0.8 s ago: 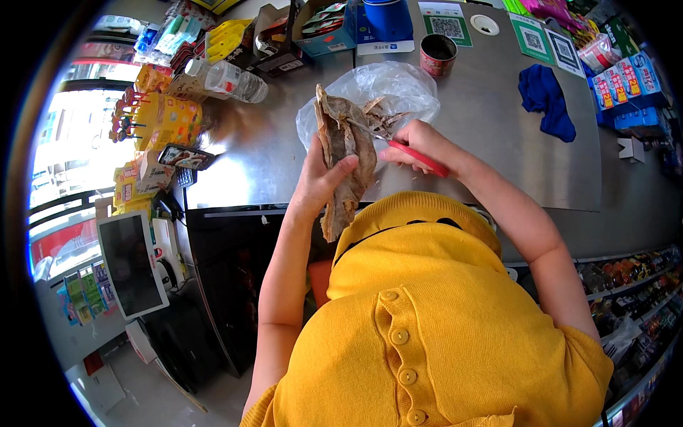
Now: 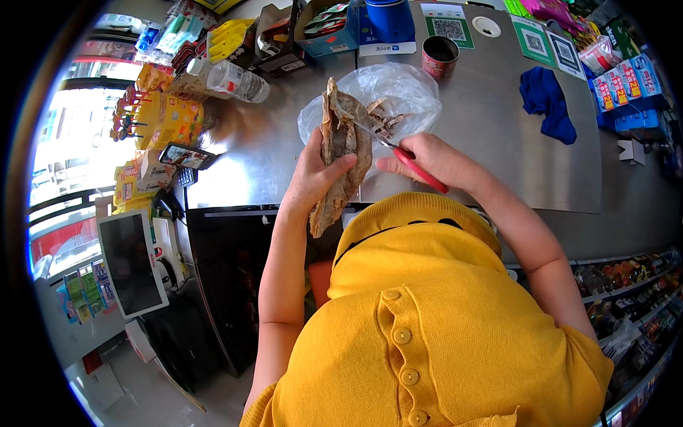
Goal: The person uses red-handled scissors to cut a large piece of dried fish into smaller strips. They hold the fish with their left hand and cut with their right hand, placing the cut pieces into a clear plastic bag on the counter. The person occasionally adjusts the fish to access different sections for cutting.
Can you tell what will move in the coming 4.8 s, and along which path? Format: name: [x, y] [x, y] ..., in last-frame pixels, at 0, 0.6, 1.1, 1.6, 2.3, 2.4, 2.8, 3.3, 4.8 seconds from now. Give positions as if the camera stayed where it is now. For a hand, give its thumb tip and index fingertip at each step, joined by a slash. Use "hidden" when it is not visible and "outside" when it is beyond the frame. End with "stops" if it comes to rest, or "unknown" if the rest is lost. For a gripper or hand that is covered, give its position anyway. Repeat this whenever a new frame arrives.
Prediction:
right hand: [377, 169]/[409, 170] [377, 158]/[403, 135] [379, 159]/[404, 154] [399, 147]/[409, 133] [391, 154]/[400, 149] [390, 155]/[400, 154] [389, 158]/[402, 171] [379, 156]/[403, 181] [374, 165]/[407, 138]

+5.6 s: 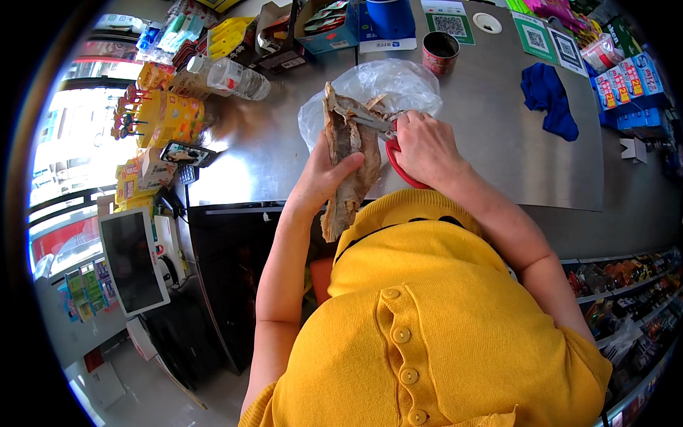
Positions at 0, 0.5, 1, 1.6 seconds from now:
right hand: [394, 142]/[406, 133] [391, 150]/[401, 158] [385, 150]/[402, 165] [370, 158]/[407, 127]

